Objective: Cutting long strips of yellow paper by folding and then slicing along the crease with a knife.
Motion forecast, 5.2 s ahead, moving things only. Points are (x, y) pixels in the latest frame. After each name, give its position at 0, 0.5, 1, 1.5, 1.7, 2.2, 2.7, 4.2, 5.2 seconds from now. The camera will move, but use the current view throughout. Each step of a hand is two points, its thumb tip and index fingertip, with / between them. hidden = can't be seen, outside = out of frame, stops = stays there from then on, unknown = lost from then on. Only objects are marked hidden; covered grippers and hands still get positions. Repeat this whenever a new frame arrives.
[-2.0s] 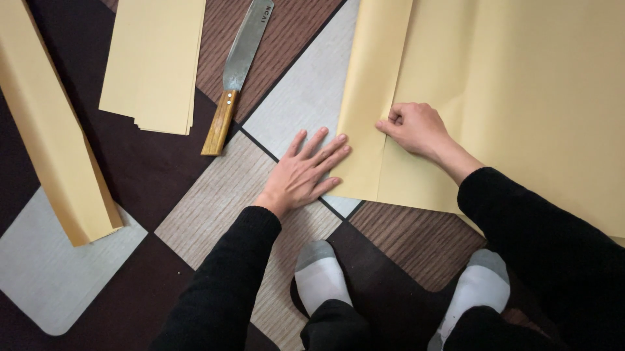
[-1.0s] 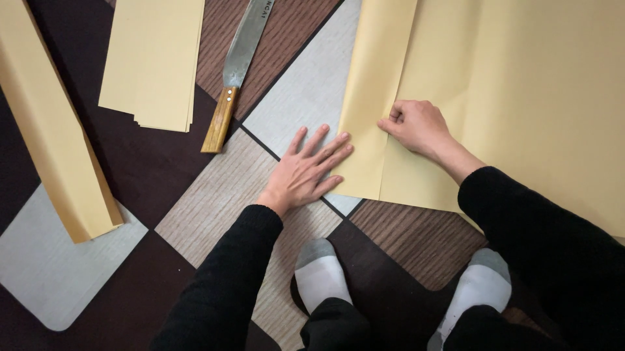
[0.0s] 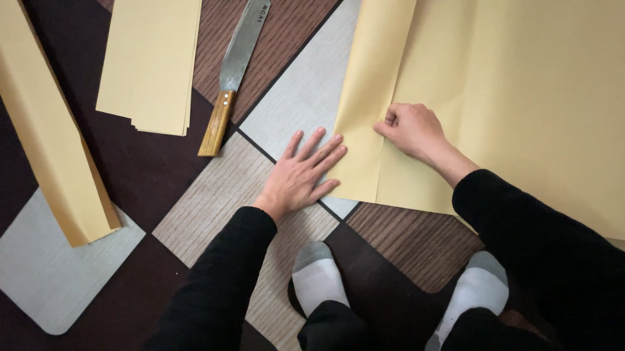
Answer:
large yellow paper sheet: (486, 95) (483, 82) (475, 78) (483, 76) (485, 78) (486, 75) (490, 79) (480, 43) (483, 32)
left hand: (338, 183)/(347, 147) (332, 188)/(339, 153) (332, 189)/(340, 153) (331, 189)/(340, 153) (331, 189)/(340, 154) (319, 164)/(343, 135) (317, 230)/(333, 196) (329, 156)/(335, 121) (338, 110)/(341, 91)
right hand: (379, 130)/(391, 133) (354, 144)/(347, 129) (340, 149)/(330, 132) (337, 154)/(327, 133) (343, 123)/(331, 104) (339, 116)/(329, 95) (338, 127)/(331, 99) (338, 98)/(329, 69) (343, 37)/(333, 14)

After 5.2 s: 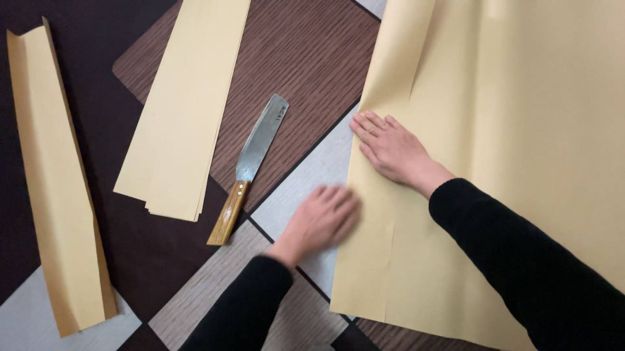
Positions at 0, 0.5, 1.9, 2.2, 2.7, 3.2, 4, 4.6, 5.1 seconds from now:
large yellow paper sheet: (498, 161) (503, 160) (518, 158) (518, 153) (519, 154) (525, 150) (521, 140) (522, 139) (514, 137)
left hand: (356, 217)/(360, 198) (360, 193)/(363, 158) (365, 212)/(368, 176) stops
right hand: (361, 146)/(352, 124) (368, 144)/(355, 123) (365, 112)/(374, 79) (369, 87)/(380, 54) (368, 67)/(382, 35) (369, 71)/(386, 37) (379, 15)/outside (365, 49)/(386, 14) (365, 17)/outside

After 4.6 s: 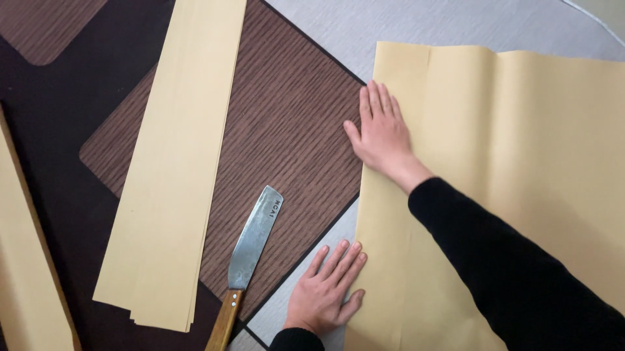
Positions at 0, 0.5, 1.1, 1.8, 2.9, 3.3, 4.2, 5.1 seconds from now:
knife with wooden handle: (242, 272) (242, 272) (242, 272) (242, 272) (242, 272) (242, 272) outside outside
large yellow paper sheet: (506, 210) (498, 206) (507, 213) (508, 251) (491, 248) (491, 248) (491, 248) (468, 253)
left hand: (363, 291)/(363, 251) (360, 291)/(360, 251) (362, 288)/(362, 247) (354, 283)/(356, 246) outside/(335, 328) outside/(301, 330) outside outside
right hand: (347, 121)/(366, 87) (345, 89)/(363, 50) (357, 149)/(369, 117) (378, 296)/(384, 260) (363, 281)/(362, 248) (362, 283)/(362, 250) (355, 289)/(363, 249) (352, 301)/(360, 250)

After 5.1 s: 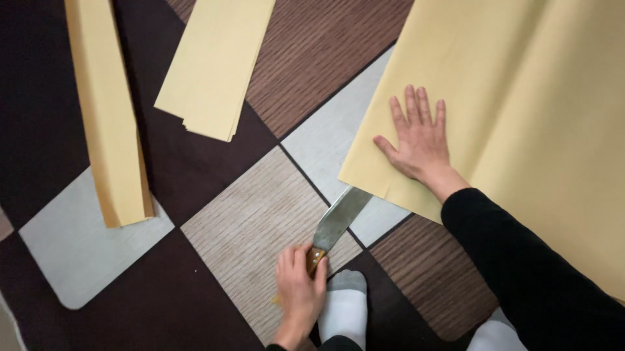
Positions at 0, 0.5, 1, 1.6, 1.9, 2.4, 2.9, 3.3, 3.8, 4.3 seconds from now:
knife with wooden handle: (326, 237) (323, 227) (318, 234) (316, 233) (313, 234) (314, 232) (317, 220) (316, 224) (319, 214) (320, 208)
left hand: (325, 261)/(313, 245) (324, 250)/(311, 235) (318, 256)/(305, 241) (316, 256)/(303, 240) (314, 257)/(301, 242) (314, 255)/(300, 240) (316, 244)/(304, 228) (317, 247)/(303, 232) (319, 238)/(306, 223) (319, 231)/(307, 216)
right hand: (377, 138)/(396, 97) (378, 141)/(398, 99) (378, 142)/(398, 101) (377, 144)/(397, 103) (377, 145)/(398, 104) (377, 145)/(397, 103) (376, 147)/(395, 106) (374, 153)/(393, 112) (373, 158)/(393, 116) (371, 163)/(391, 121)

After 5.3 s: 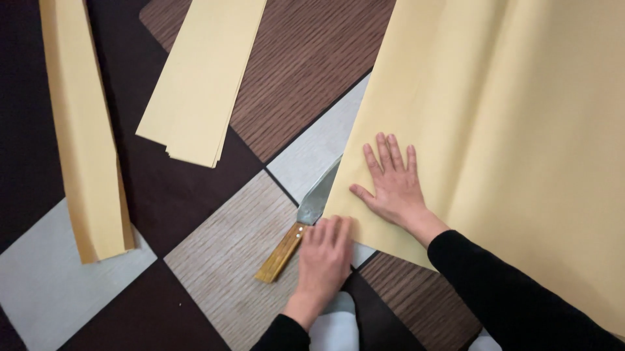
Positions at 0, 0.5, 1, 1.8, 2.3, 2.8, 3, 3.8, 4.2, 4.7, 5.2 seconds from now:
knife with wooden handle: (310, 213) (310, 213) (308, 214) (313, 206) (315, 191) (318, 193) (317, 187) (321, 161) (324, 154) (326, 146) (331, 125)
large yellow paper sheet: (493, 134) (489, 128) (480, 133) (481, 133) (482, 130) (490, 128) (492, 128) (500, 123) (503, 120) (506, 117) (510, 114)
left hand: (347, 240)/(345, 217) (353, 240)/(349, 212) (307, 237)/(288, 216) (310, 229)/(296, 211) (312, 212)/(298, 196) (314, 215)/(301, 198) (315, 210)/(301, 192) (319, 182)/(306, 166) (324, 175)/(311, 161) (325, 168)/(312, 155) (329, 148)/(316, 132)
right hand: (353, 186)/(369, 144) (366, 93)/(381, 57) (371, 93)/(386, 57) (374, 92)/(388, 57) (376, 90)/(389, 58) (377, 89)/(390, 57) (377, 89)/(390, 58) (379, 87)/(396, 54) stops

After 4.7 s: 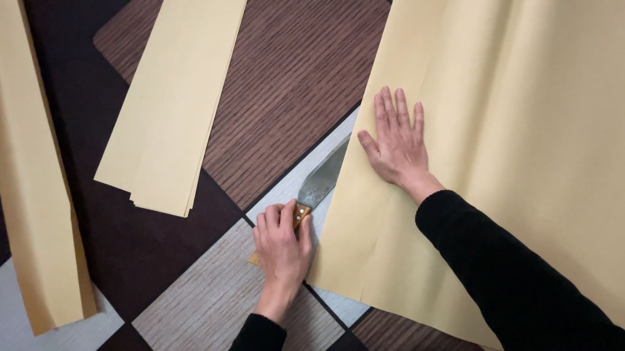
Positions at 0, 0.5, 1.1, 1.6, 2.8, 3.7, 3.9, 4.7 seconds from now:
knife with wooden handle: (311, 194) (315, 171) (318, 155) (318, 155) (312, 158) (318, 126) (321, 131) (330, 97)
large yellow paper sheet: (490, 165) (494, 161) (505, 156) (505, 141) (491, 132) (499, 124) (499, 123) (507, 117)
left hand: (310, 216)/(296, 202) (314, 194)/(300, 179) (345, 189)/(340, 168) (354, 203)/(350, 179) (308, 185)/(292, 167) (314, 154)/(298, 135) (318, 158)/(302, 140) (327, 124)/(312, 109)
right hand: (360, 133)/(377, 97) (359, 134)/(378, 96) (359, 133)/(378, 97) (380, 50)/(392, 16) (384, 46)/(396, 13) (387, 44)/(406, 6) stops

